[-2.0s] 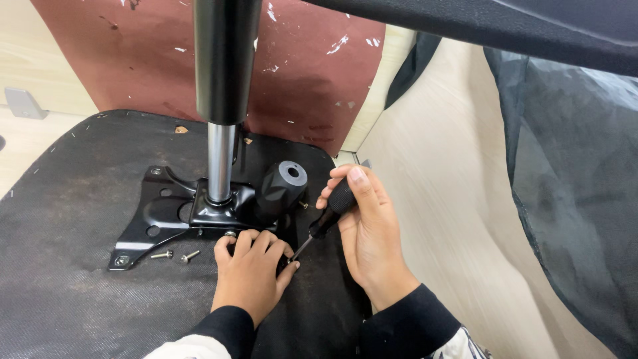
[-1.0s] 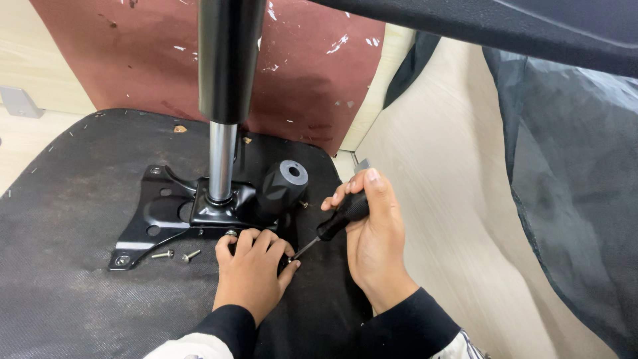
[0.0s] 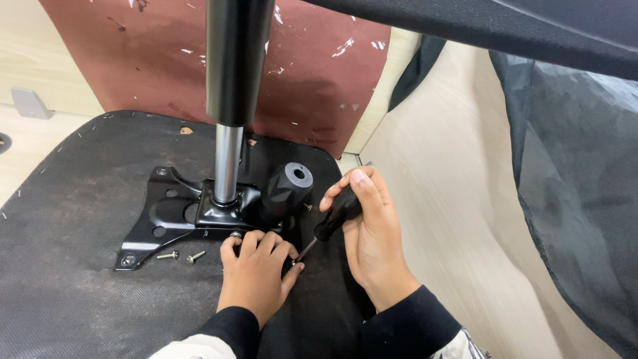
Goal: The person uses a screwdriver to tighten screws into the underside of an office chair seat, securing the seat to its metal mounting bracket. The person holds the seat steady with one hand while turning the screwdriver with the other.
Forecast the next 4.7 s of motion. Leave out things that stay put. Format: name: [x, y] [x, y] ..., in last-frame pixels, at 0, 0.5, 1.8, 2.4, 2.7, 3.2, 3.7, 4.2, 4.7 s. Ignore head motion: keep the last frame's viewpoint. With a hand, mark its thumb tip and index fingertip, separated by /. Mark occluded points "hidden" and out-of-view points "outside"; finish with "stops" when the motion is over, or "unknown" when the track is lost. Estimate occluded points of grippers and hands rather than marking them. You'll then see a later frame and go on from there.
right hand: [361, 172]/[348, 185] [363, 174]/[351, 187] [377, 166]/[359, 173] [391, 177]/[369, 192] [387, 175]/[369, 190] [383, 174]/[371, 184] [377, 181]/[344, 182] [373, 179]/[349, 200] [371, 176]/[351, 198]

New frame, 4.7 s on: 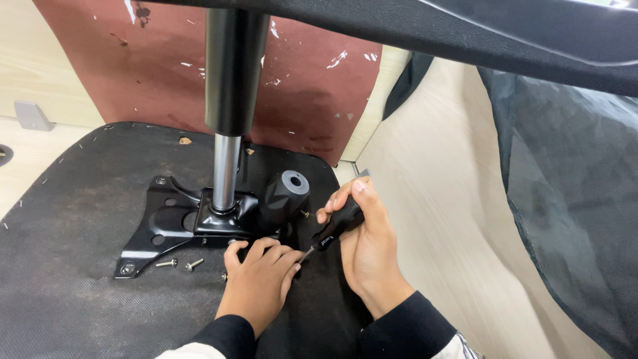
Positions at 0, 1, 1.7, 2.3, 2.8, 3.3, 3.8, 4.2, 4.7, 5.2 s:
black-handled screwdriver: [329, 232] [326, 224] [315, 230] [313, 233] [325, 242] [323, 241] [325, 240] [325, 239] [323, 241] [321, 244]
left hand: [295, 267]/[298, 252] [295, 270]/[295, 257] [296, 273]/[292, 261] stops
right hand: [364, 183]/[346, 204] [340, 177]/[351, 200] [308, 210]/[316, 205] [310, 209]/[314, 196] [340, 232]/[348, 208] [343, 237]/[338, 207] [348, 238]/[355, 197] [347, 236]/[351, 205] [339, 243]/[347, 215] [329, 245]/[339, 215]

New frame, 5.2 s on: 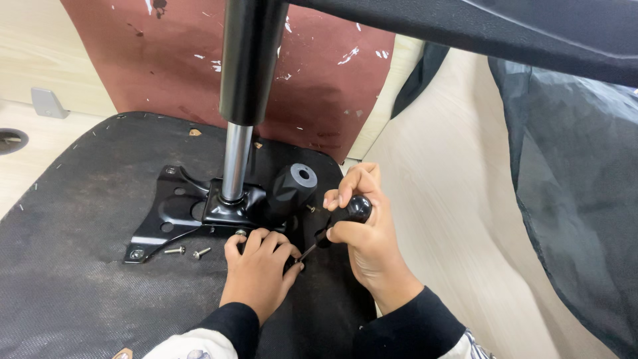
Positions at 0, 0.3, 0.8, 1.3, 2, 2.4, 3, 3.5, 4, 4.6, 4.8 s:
black-handled screwdriver: [328, 234] [331, 232] [333, 228] [332, 227] [336, 226] [333, 227] [336, 224] stops
right hand: [337, 236]/[347, 206] [326, 205]/[345, 200] [333, 202]/[356, 190] [331, 194]/[354, 197] [344, 188]/[359, 187] [333, 191]/[360, 184] [337, 193]/[356, 190] [331, 195]/[338, 171] [337, 192]/[374, 149] [364, 179]/[355, 175] [364, 179]/[349, 172]

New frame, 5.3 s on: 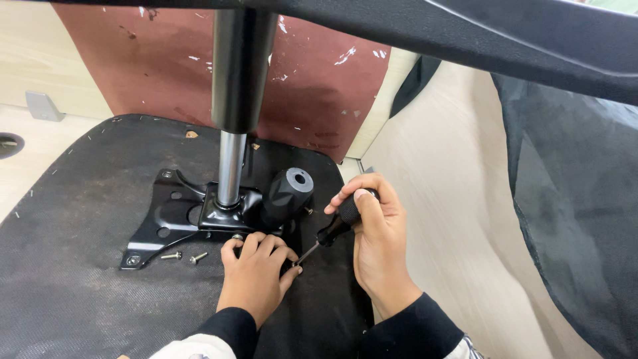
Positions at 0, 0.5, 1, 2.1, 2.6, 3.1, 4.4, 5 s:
black-handled screwdriver: [332, 230] [344, 234] [355, 234] [343, 227] [346, 230] [349, 228] [347, 228] [350, 232]
small silver screw: [295, 264] [301, 266] [307, 268] [301, 262] [302, 263] [315, 266] [319, 273] [319, 275]
left hand: [299, 270]/[293, 257] [302, 268]/[294, 255] [304, 270]/[296, 257] [302, 267]/[293, 254] [300, 269]/[293, 255] [304, 275]/[294, 258] [301, 287]/[295, 242] [301, 286]/[295, 242]
right hand: [360, 191]/[347, 191] [376, 186]/[363, 203] [387, 186]/[386, 191] [372, 182]/[359, 187] [370, 188]/[355, 202] [375, 183]/[372, 186] [382, 181]/[356, 179] [392, 179]/[363, 192]

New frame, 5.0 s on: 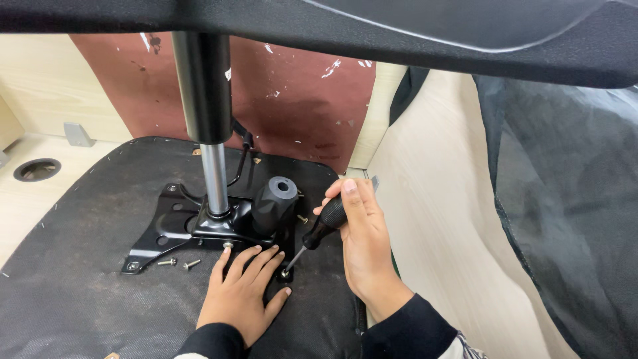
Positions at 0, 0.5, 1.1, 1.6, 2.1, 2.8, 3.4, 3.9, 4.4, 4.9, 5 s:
left hand: [288, 290]/[283, 248] [287, 291]/[282, 250] [286, 292]/[283, 251] [288, 292]/[286, 252] [288, 293]/[285, 252] [288, 294]/[285, 253] [287, 291]/[288, 260] stops
right hand: [355, 181]/[330, 195] [342, 183]/[324, 184] [340, 187]/[329, 205] [344, 187]/[343, 192] [336, 189]/[335, 188] [351, 194]/[339, 190] [352, 187]/[344, 191] [339, 197]/[342, 197] [339, 189]/[333, 185] [345, 189]/[326, 179] [349, 190]/[333, 188]

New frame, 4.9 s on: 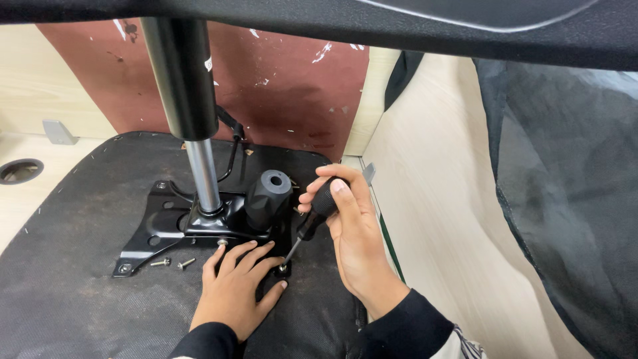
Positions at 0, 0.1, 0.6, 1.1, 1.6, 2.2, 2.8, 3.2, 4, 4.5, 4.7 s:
right hand: [339, 182]/[319, 173] [343, 183]/[326, 182] [342, 183]/[326, 179] [333, 186]/[331, 183] [340, 184]/[316, 181] [336, 186]/[317, 211] [320, 186]/[316, 190] [334, 182]/[319, 195] [325, 185]/[328, 191] [322, 186]/[305, 180] [330, 186]/[319, 171]

